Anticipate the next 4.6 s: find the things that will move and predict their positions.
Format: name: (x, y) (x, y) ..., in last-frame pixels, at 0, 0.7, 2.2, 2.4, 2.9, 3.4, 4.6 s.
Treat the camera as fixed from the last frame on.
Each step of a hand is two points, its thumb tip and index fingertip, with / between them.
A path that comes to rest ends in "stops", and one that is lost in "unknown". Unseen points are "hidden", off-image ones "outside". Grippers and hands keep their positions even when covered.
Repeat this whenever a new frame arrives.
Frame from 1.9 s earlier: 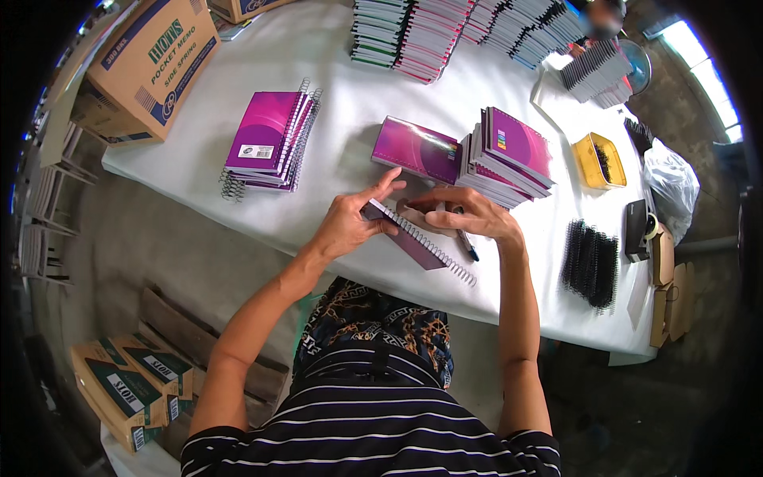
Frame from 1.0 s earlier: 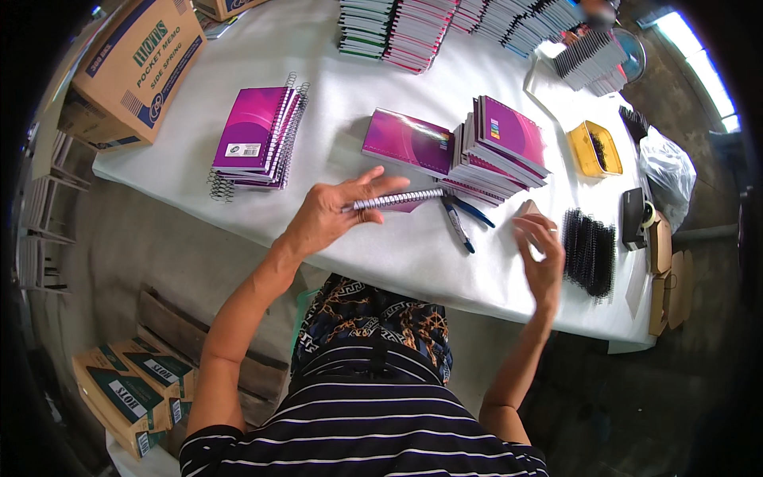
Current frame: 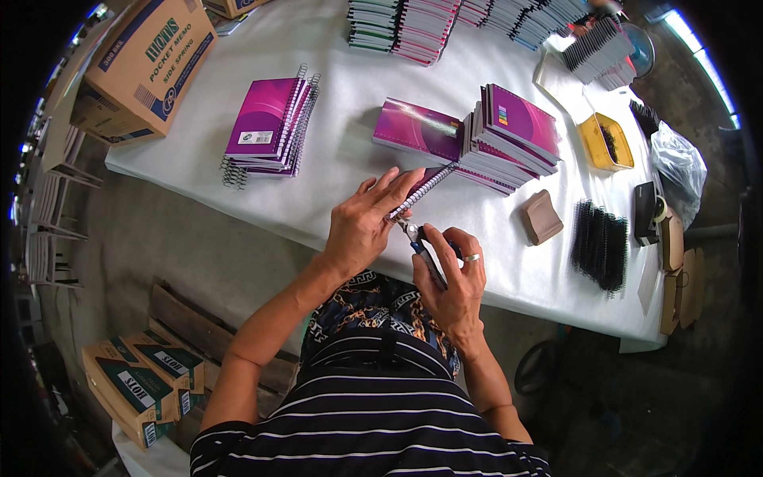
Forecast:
purple spiral notebook: (417, 193) (270, 79) (266, 122) (261, 117) stops
purple spiral notebook: (418, 128) (418, 128) (418, 128) (418, 128) (416, 124) (414, 115) (389, 221)
blue-handled pliers: (424, 247) (462, 204) (476, 210) stops
left hand: (389, 209)/(418, 171) (280, 111)/(299, 72) (307, 77)/(306, 73) (269, 61)/(267, 56) (209, 85)/(192, 57) (387, 205)/(359, 139) (429, 235)/(452, 195)
right hand: (414, 261)/(427, 227) (460, 217)/(467, 190) (260, 189)/(249, 184) (291, 168)/(275, 150) (409, 153)/(407, 114) (425, 137)/(424, 121) (548, 207)/(555, 198)

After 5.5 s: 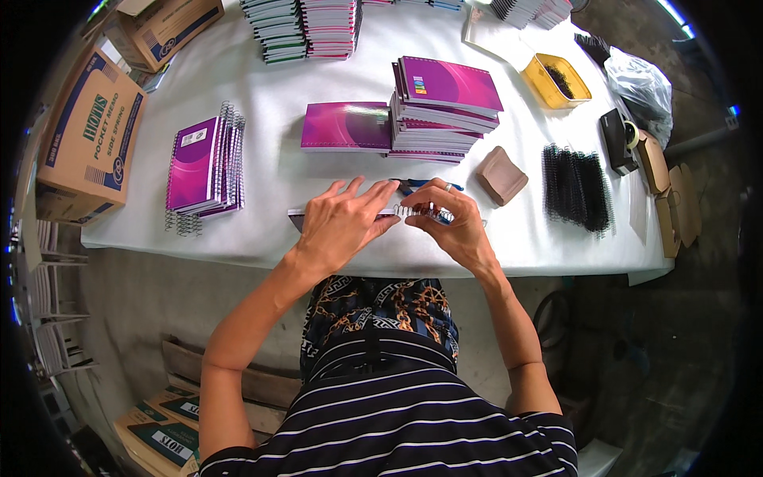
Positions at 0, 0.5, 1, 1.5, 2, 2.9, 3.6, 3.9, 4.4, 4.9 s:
purple spiral notebook: (340, 218) (338, 219) (337, 237) (338, 227) (348, 216) (355, 200) (366, 195) (370, 196) (374, 195) (370, 200)
brown block: (501, 175) (501, 175) (493, 173) (414, 218) (418, 206) (403, 186) (412, 180) (394, 183) (387, 174) (481, 174)
black spiral coil: (435, 215) (437, 217) (413, 257) (428, 242) (424, 230) (415, 206) (412, 200) (403, 204) (390, 192) (380, 201)
left hand: (393, 224)/(396, 180) (394, 230)/(399, 181) (388, 259)/(398, 226) (362, 242)/(372, 196) (368, 231)/(369, 185) (358, 205)/(319, 128) (365, 198)/(342, 144) (356, 193)/(342, 144) (358, 196)/(337, 140) (353, 208)/(353, 150)
right hand: (408, 220)/(405, 203) (407, 222)/(408, 201) (472, 203)/(480, 176) (436, 235)/(409, 216) (445, 222)/(399, 203) (413, 199)/(389, 183) (432, 191)/(397, 176) (427, 190)/(395, 175) (397, 184)/(380, 169) (483, 199)/(475, 170)

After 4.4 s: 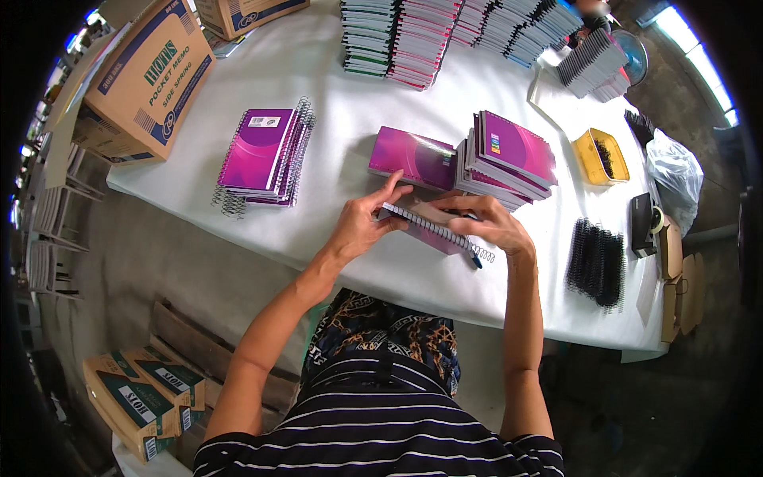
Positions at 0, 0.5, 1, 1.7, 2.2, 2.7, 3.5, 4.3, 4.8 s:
purple spiral notebook: (423, 230) (422, 236) (400, 215) (401, 213) (260, 137) stops
purple spiral notebook: (412, 156) (412, 156) (412, 156) (412, 156) (412, 156) (410, 151) (395, 242) (386, 250) (386, 251)
blue-handled pliers: (472, 248) (472, 248) (474, 231) (410, 277) (443, 233) (469, 243) stops
brown block: (441, 215) (521, 236) (537, 253) stops
black spiral coil: (439, 231) (429, 238) (404, 220) (406, 217) (285, 144) stops
left hand: (408, 227)/(402, 169) (406, 239)/(416, 184) (399, 248)/(396, 198) (383, 241)/(398, 196) (279, 204)/(277, 137) (370, 241)/(368, 188) (383, 254)/(391, 191) (422, 265)/(445, 229) (422, 265)/(442, 225)
right hand: (453, 229)/(435, 208) (520, 260)/(517, 231) (462, 245)/(476, 224) (412, 272)/(405, 268) (438, 236)/(445, 215) (413, 189)/(411, 173) (411, 255)/(428, 227) (573, 230)/(583, 231) (577, 231)/(582, 234)

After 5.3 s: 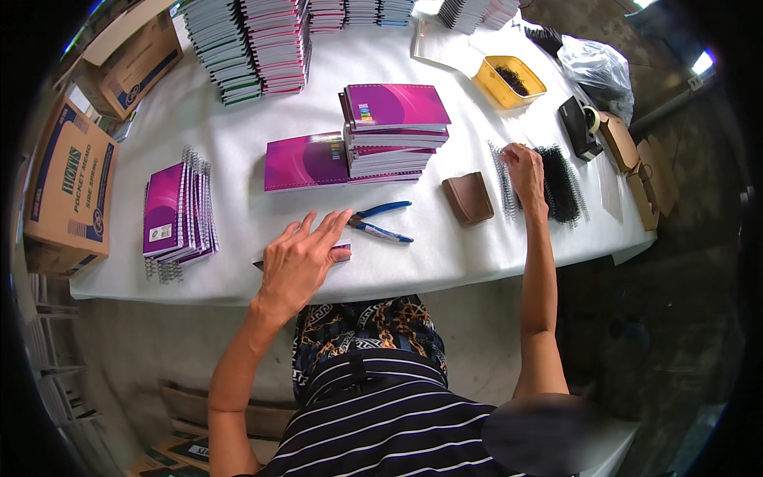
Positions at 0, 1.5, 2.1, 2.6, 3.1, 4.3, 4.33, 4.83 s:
purple spiral notebook: (304, 258) (300, 258) (292, 267) (292, 253) (308, 245) (328, 234) (330, 234) (336, 231)
brown block: (467, 198) (467, 198) (359, 247) (351, 225) (342, 217) (348, 217) (346, 218) (331, 206)
black spiral coil: (508, 179) (379, 251) (384, 268) (359, 251) (350, 232) (356, 234) (356, 233) (349, 223)
left hand: (344, 254)/(350, 206) (343, 263)/(355, 228) (323, 272)/(329, 216) (326, 265)/(319, 203) (308, 253)/(304, 190) (328, 236)/(280, 180) stops
right hand: (507, 156)/(507, 153) (385, 250)/(376, 238) (383, 259)/(351, 242) (360, 240)/(341, 220) (346, 221)/(328, 212) (373, 210)/(341, 207) (360, 215)/(342, 208) (342, 216)/(329, 206)

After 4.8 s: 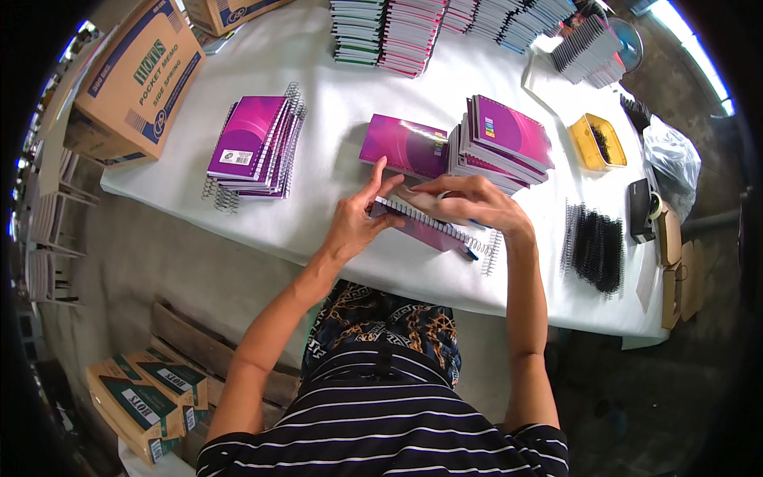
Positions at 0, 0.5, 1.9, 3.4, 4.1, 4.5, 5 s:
purple spiral notebook: (417, 224) (422, 225) (346, 173) (249, 130) stops
purple spiral notebook: (405, 144) (405, 144) (405, 144) (401, 145) (418, 180) (393, 224) (388, 226)
blue-handled pliers: (470, 238) (470, 238) (439, 237) (474, 232) stops
brown block: (429, 200) (547, 235) stops
black spiral coil: (432, 222) (424, 213) (359, 179) (224, 130) stops
left hand: (405, 224)/(382, 154) (401, 222)/(415, 194) (337, 197)/(352, 149) (252, 113)/(240, 65) (397, 225)/(398, 176) (380, 225)/(366, 161) (421, 239)/(442, 189)
right hand: (437, 215)/(419, 199) (543, 246)/(548, 221) (439, 236)/(432, 225) (404, 168)/(389, 136) (438, 175)/(428, 175) (397, 232)/(407, 220) (433, 236)/(434, 219)

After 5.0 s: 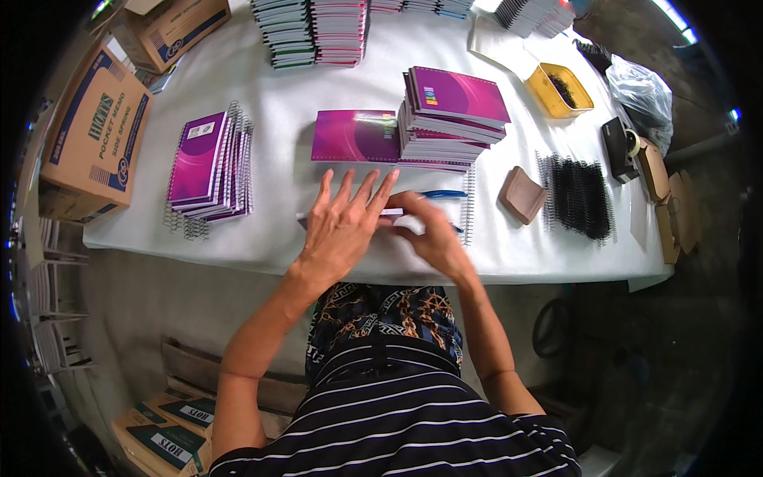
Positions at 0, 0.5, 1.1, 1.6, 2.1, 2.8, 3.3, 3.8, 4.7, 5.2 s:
purple spiral notebook: (352, 218) (346, 225) (347, 222) (347, 221) (344, 228) (351, 238) (330, 232) (359, 219) (370, 216) (369, 217)
brown block: (522, 194) (522, 194) (522, 194) (522, 194) (522, 194) (415, 220) (418, 219) (394, 205) (391, 198) (366, 196)
black spiral coil: (470, 205) (465, 203) (430, 209) (430, 216) (419, 233) (437, 239) (415, 245) (402, 226) (393, 219) (373, 216)
left hand: (389, 223)/(398, 169) (380, 231)/(388, 191) (380, 224)/(394, 178) (381, 223)/(392, 174) (384, 242)/(402, 206) (364, 248)/(380, 190) (364, 243)/(372, 177) (355, 225)/(341, 146) (354, 212)/(331, 161) (352, 213)/(326, 158)
right hand: (402, 218)/(400, 201) (457, 204)/(452, 190) (412, 217)/(413, 202) (410, 229)/(412, 213) (412, 241)/(413, 228) (434, 227)/(409, 218) (437, 227)/(397, 212) (423, 206)/(386, 198) (399, 199)/(381, 189) (381, 192)/(368, 185)

